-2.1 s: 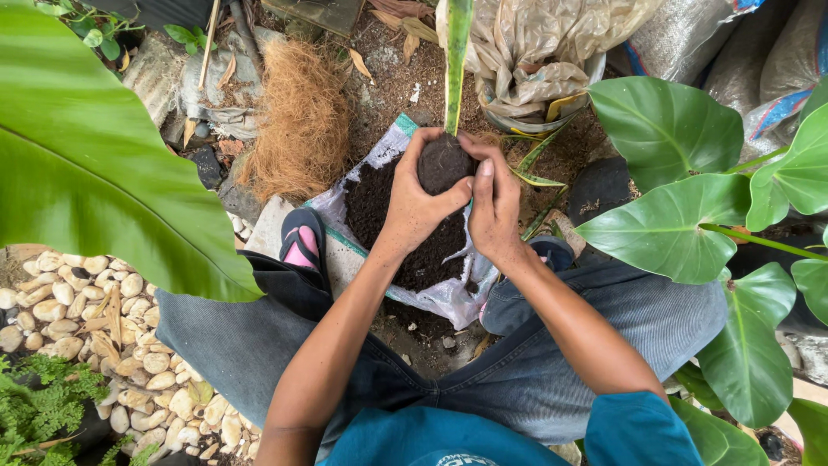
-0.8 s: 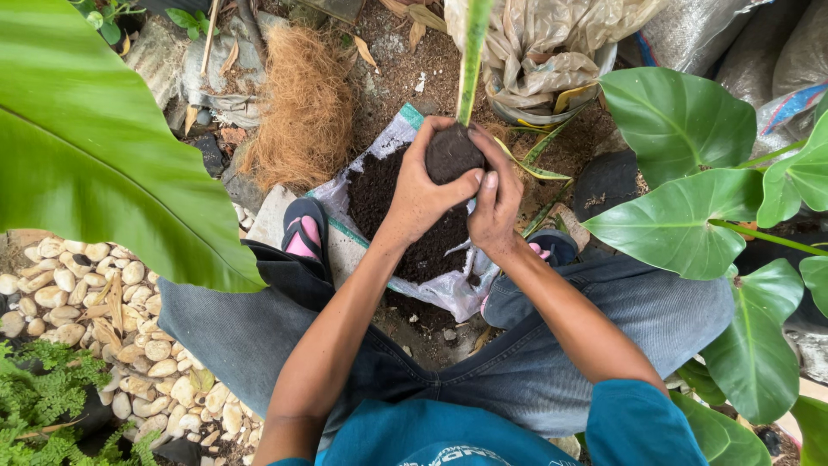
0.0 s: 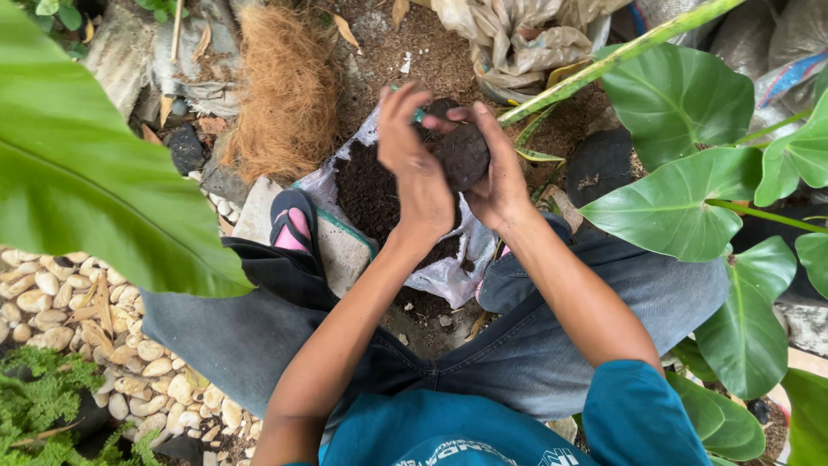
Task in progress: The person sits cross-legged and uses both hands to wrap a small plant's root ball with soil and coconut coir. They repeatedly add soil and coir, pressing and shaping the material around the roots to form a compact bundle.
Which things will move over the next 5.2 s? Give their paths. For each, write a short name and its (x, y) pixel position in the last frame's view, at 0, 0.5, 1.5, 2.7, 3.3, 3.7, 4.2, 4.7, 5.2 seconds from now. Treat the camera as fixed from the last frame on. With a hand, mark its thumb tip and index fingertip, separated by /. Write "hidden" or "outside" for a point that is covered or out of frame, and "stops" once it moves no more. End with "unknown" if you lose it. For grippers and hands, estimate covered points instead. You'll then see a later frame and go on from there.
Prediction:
soil ball with snake plant leaf: (462, 154) (446, 155) (448, 169) (441, 162) (436, 156) (443, 155) (450, 148) stops
left hand: (413, 160)/(420, 102) (454, 137)/(445, 121) (431, 151)/(424, 138) (445, 149)/(403, 132) (410, 134)/(418, 121) (423, 131)/(418, 122) (458, 151)/(429, 114) (463, 156)/(419, 111) (460, 150)/(425, 122)
right hand: (487, 108)/(452, 109) (469, 131)/(451, 138) (461, 136)/(446, 149) (453, 127)/(435, 137) (452, 125)/(420, 123) (464, 123)/(428, 124) (473, 107)/(445, 122) stops

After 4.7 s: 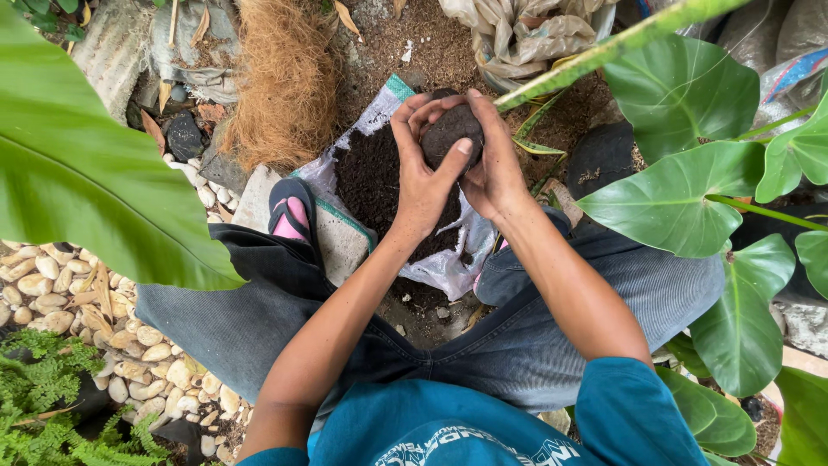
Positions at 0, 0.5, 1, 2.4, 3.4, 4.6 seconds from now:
soil ball with snake plant leaf: (453, 135) (453, 137) (454, 141) (432, 170) (439, 186) (432, 177)
left hand: (466, 146)/(423, 98) (463, 139)/(428, 110) (465, 145)/(427, 107) (398, 134)/(421, 132) (418, 158)/(434, 175) (404, 174)/(429, 168)
right hand: (482, 97)/(452, 110) (479, 99)/(448, 112) (482, 101)/(449, 114) (410, 158)/(413, 150) (426, 175)/(426, 170) (406, 179)/(409, 160)

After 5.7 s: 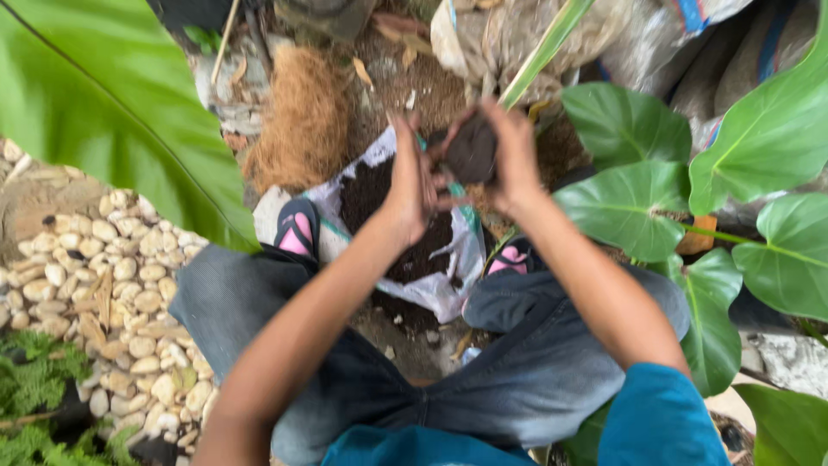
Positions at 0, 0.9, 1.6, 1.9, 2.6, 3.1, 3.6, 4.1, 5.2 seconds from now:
soil ball with snake plant leaf: (472, 148) (512, 151) (501, 99) (428, 96) (381, 143) (358, 129) (365, 135) (394, 172) (400, 170)
left hand: (393, 119)/(413, 117) (495, 177)/(503, 91) (472, 131)/(471, 39) (349, 59)/(406, 44) (368, 108)/(388, 119) (333, 105)/(363, 105) (344, 113)/(369, 103) (376, 147)/(400, 143) (381, 150)/(405, 149)
right hand: (486, 103)/(467, 121) (534, 101)/(505, 118) (512, 29)/(479, 62) (422, 35)/(407, 61) (447, 126)/(442, 128) (405, 246)/(397, 226) (419, 212)/(415, 204) (427, 157)/(427, 150) (405, 167)/(400, 146)

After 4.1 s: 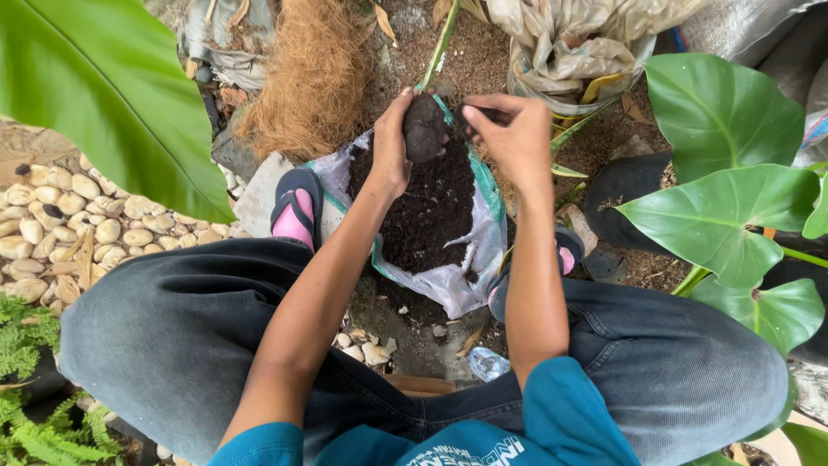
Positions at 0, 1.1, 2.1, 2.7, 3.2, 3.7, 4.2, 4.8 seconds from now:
soil ball with snake plant leaf: (423, 127) (430, 126) (451, 139) (452, 126) (464, 52) outside (468, 70) (460, 86)
left hand: (404, 94)/(433, 92) (409, 100)/(437, 100) (448, 113)/(458, 112) (429, 101)/(413, 84) (416, 19)/outside outside (424, 13)/(482, 37) (435, 27)/(476, 69)
right hand: (467, 111)/(467, 102) (439, 122)/(436, 95) (455, 72)/(441, 101) (437, 79)/(435, 93) outside/(449, 12) outside outside/(460, 27) (440, 50)/(448, 55)

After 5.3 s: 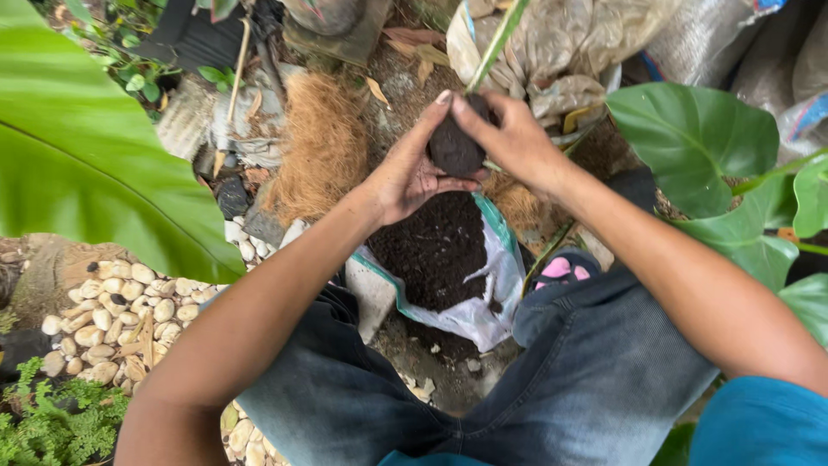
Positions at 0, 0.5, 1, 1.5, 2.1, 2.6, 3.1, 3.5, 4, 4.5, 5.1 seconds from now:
soil ball with snake plant leaf: (458, 137) (462, 127) (476, 138) (474, 127) (476, 130) (471, 118) (471, 121) (468, 126) (467, 132) stops
left hand: (443, 105)/(470, 118) (477, 130)/(479, 119) (484, 133)/(493, 115) (489, 144)/(477, 94) (469, 125)/(479, 104) (454, 110)/(470, 99) (467, 113)/(477, 117) (474, 126)/(476, 117) (472, 128)/(474, 117) (458, 116)/(477, 118) (474, 129)/(477, 121)
right hand: (458, 111)/(453, 111) (495, 96)/(470, 92) (510, 102)/(485, 106) (524, 77)/(472, 87) (504, 113)/(485, 88) (459, 143)/(483, 78) (523, 88)/(477, 87) (514, 95)/(475, 91) (510, 99)/(478, 97) (520, 94)/(476, 97) (520, 98)/(474, 97)

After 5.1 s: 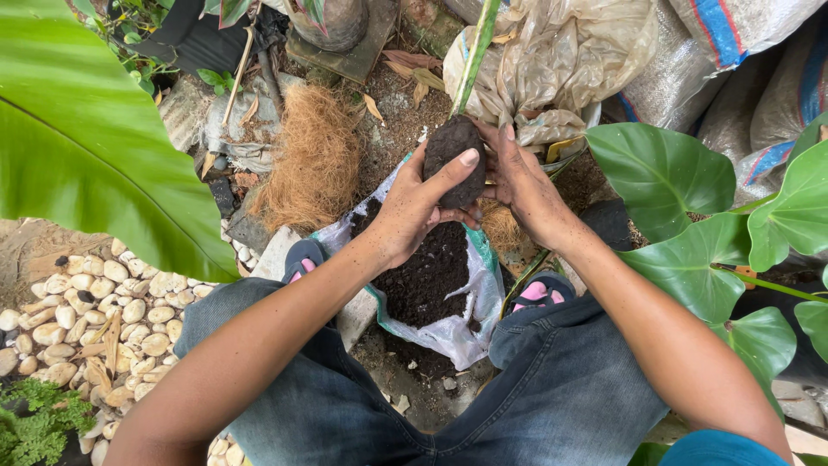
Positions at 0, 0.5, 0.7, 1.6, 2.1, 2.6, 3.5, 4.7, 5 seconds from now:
soil ball with snake plant leaf: (455, 160) (457, 159) (459, 159) (468, 148) (460, 150) (459, 158) stops
left hand: (465, 157)/(470, 149) (489, 191)/(474, 148) (490, 196)/(474, 138) (471, 186)/(462, 107) (472, 189)/(469, 124) (476, 194)/(462, 133) (489, 190)/(441, 132) (491, 189)/(444, 113) (489, 184)/(443, 114)
right hand: (512, 130)/(468, 124) (496, 143)/(470, 126) (494, 147)/(470, 126) (462, 162)/(475, 113) (459, 174)/(475, 107) (456, 179)/(489, 107) (453, 179)/(480, 137) (456, 179)/(490, 124) (454, 176)/(485, 119)

